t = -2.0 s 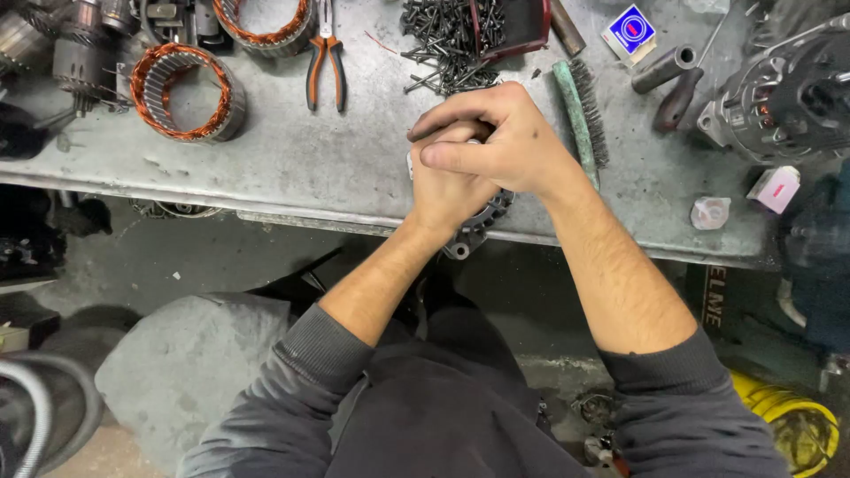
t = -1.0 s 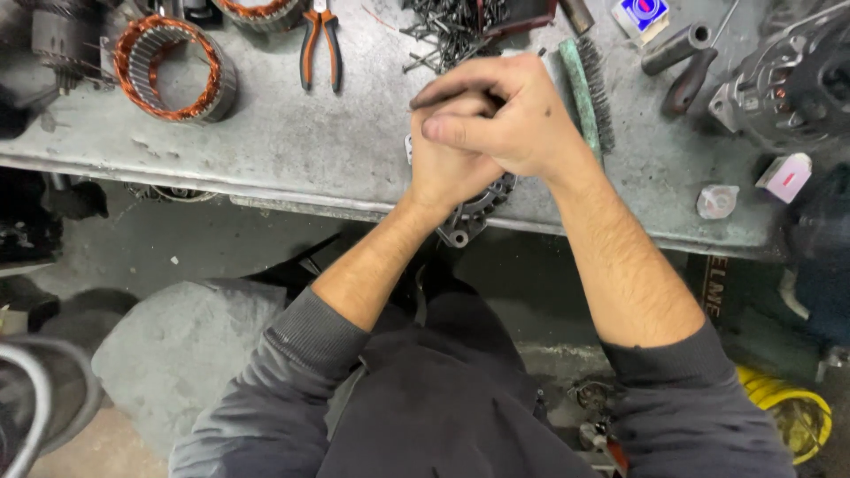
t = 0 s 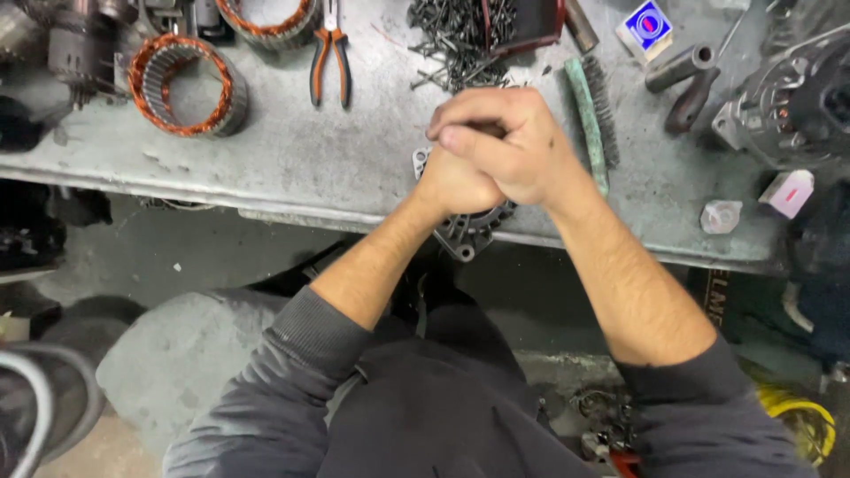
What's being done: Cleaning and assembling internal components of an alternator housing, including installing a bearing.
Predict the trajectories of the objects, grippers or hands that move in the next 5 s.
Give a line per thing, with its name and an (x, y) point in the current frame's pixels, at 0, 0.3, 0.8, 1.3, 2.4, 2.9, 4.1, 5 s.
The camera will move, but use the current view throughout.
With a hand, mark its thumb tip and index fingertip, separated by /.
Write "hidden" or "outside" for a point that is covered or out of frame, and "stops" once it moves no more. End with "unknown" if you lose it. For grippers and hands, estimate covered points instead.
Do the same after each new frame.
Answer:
brown-handled screwdriver: hidden hidden (513, 159) (521, 144) (526, 146) hidden (488, 150) (339, 138)
left hand: (514, 167)/(515, 144) (507, 180)/(520, 161) (518, 195)/(538, 170) (530, 175)/(538, 157) (531, 167)/(537, 149) (472, 109)/(460, 81) (506, 187)/(499, 107) (321, 172)/(313, 172)
right hand: (448, 137)/(439, 134) (464, 128)/(454, 120) (477, 144)/(479, 117) (485, 143)/(478, 113) (483, 150)/(476, 120) (514, 147)/(508, 162) (531, 128)/(527, 163) (491, 248)/(487, 256)

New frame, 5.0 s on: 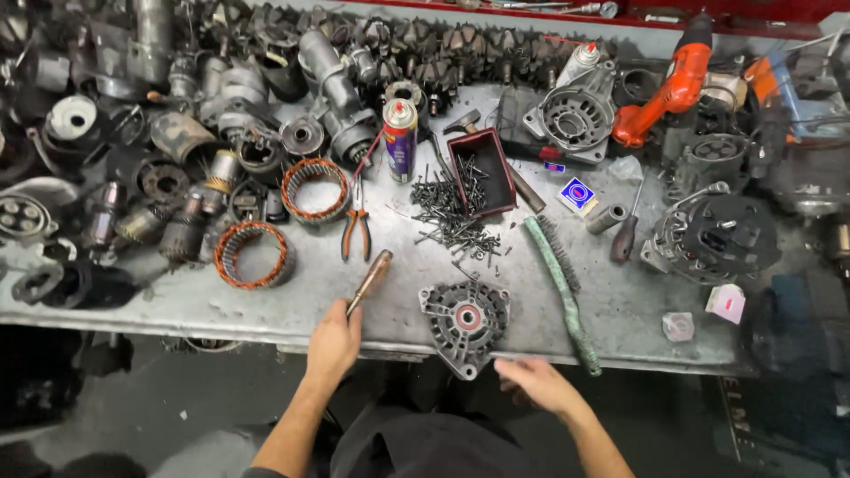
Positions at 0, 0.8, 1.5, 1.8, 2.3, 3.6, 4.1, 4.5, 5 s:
alternator housing with red-sealed bearing: (466, 323) (472, 354) (435, 337) (432, 332) (447, 329) (428, 322) (414, 301) (429, 307) (424, 320)
brown-handled screwdriver: (369, 281) (371, 293) (361, 303) stops
left hand: (357, 309)/(349, 310) (354, 317)/(343, 301) (404, 337)/(440, 319) (405, 339)/(430, 312) (417, 351)/(437, 312) (390, 338)/(411, 302) (384, 320)/(401, 286) (394, 335)/(411, 293) (381, 332)/(398, 293)
right hand: (502, 364)/(499, 373) (481, 415)/(480, 397) (515, 374)/(530, 379) (551, 372)/(590, 353) (416, 364)/(452, 316) (387, 379)/(411, 314) (388, 385)/(415, 321) (377, 356)/(428, 292) (505, 398)/(514, 384)

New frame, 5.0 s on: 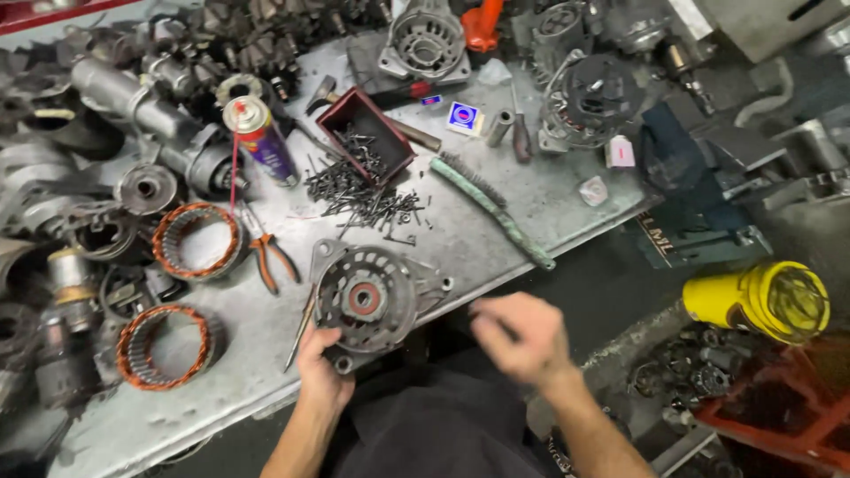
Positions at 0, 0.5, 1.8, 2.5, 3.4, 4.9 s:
alternator housing with red-sealed bearing: (371, 299) (398, 298) (353, 356) (457, 291) (453, 305) (443, 344)
left hand: (338, 331)/(334, 286) (368, 324)/(370, 293) (317, 389)/(317, 354) (428, 310)/(427, 282) (380, 288)/(405, 239) (398, 343)/(398, 267)
right hand: (478, 323)/(480, 307) (520, 255)/(535, 245) (489, 274)/(488, 274) (480, 325)/(490, 301) (489, 340)/(499, 278) (487, 347)/(489, 333)

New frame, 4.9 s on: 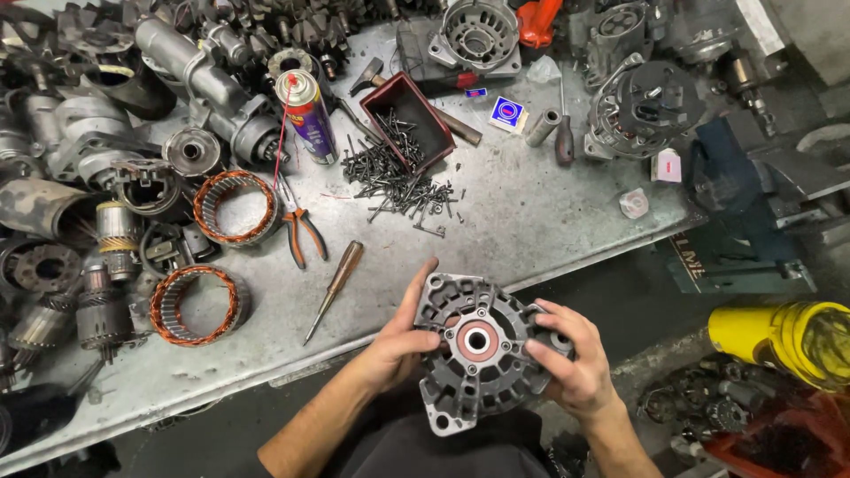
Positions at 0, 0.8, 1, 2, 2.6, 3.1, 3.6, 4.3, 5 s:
alternator housing with red-sealed bearing: (478, 347) (491, 311) (501, 309) (507, 249) (513, 230) (502, 242) (608, 256) (746, 147) (756, 146)
left hand: (433, 339)/(438, 261) (461, 317)/(466, 302) (476, 315)/(475, 306) (478, 272)/(469, 280) (493, 256)/(476, 269) (486, 282)/(474, 284) (438, 291)/(433, 290) (461, 276)/(453, 277) (477, 271)/(472, 271)
right hand: (523, 356)/(530, 343) (549, 315)/(537, 292) (558, 305)/(547, 283) (560, 233)/(561, 212) (562, 219)/(567, 202) (554, 239)/(549, 229) (688, 263)/(680, 266) (826, 135)/(798, 189) (826, 129)/outside

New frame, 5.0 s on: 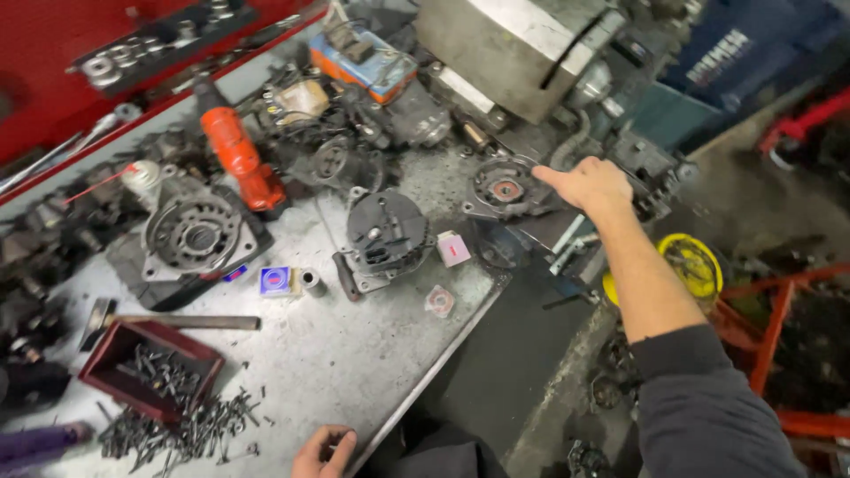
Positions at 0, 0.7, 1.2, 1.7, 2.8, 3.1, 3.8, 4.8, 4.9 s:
alternator housing with red-sealed bearing: (509, 191) (490, 187) stops
empty alternator housing: (197, 232) (197, 232) (197, 232) (197, 232) (197, 232) (197, 232) (238, 368) (264, 462) (288, 443)
left hand: (349, 434)/(347, 434) outside (172, 471)/(128, 463) (157, 405)/(107, 418) (171, 387)/(64, 383) (195, 286)/(220, 306) (263, 359)/(289, 358) outside outside
right hand: (534, 174)/(586, 169) (410, 363)/(401, 341) (385, 474)/(385, 461) outside outside/(440, 477) (466, 462)/(463, 445) (470, 396)/(468, 385) (366, 455)/(367, 440) (372, 449)/(369, 437)

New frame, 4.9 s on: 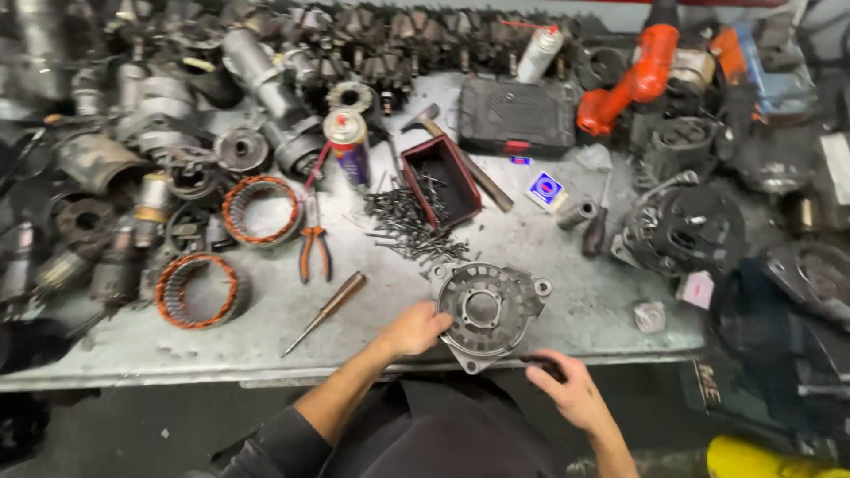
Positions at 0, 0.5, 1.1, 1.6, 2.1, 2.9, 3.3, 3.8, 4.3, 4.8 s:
empty alternator housing: (485, 309) (513, 328) (509, 323) (520, 320) (511, 318) stops
bearing in clear plastic wrap: (648, 316) (648, 316) (648, 316) (645, 335) (429, 368) (412, 365) (416, 337) (459, 333) (468, 339) (471, 345)
black-handled screwdriver: (598, 218) (598, 218) (598, 218) (598, 218) (598, 218) (595, 238) (612, 309) (705, 391) (620, 389) (568, 404)
left hand: (449, 321)/(445, 335) (470, 336)/(458, 338) (474, 330)/(458, 336) (489, 329)/(452, 343) (448, 350)/(442, 368) (420, 335)/(421, 354) (414, 307)/(444, 325) (459, 309)/(506, 326) (470, 311)/(513, 322) (480, 318)/(524, 326)
right hand: (530, 372)/(527, 362) (536, 356)/(541, 357) (602, 328)/(622, 323) (631, 341)/(661, 331) (570, 273)/(596, 252) (567, 262)/(582, 270) (588, 343)/(624, 335) (752, 372)/(759, 369) (816, 431)/(749, 427) (666, 427)/(668, 434)

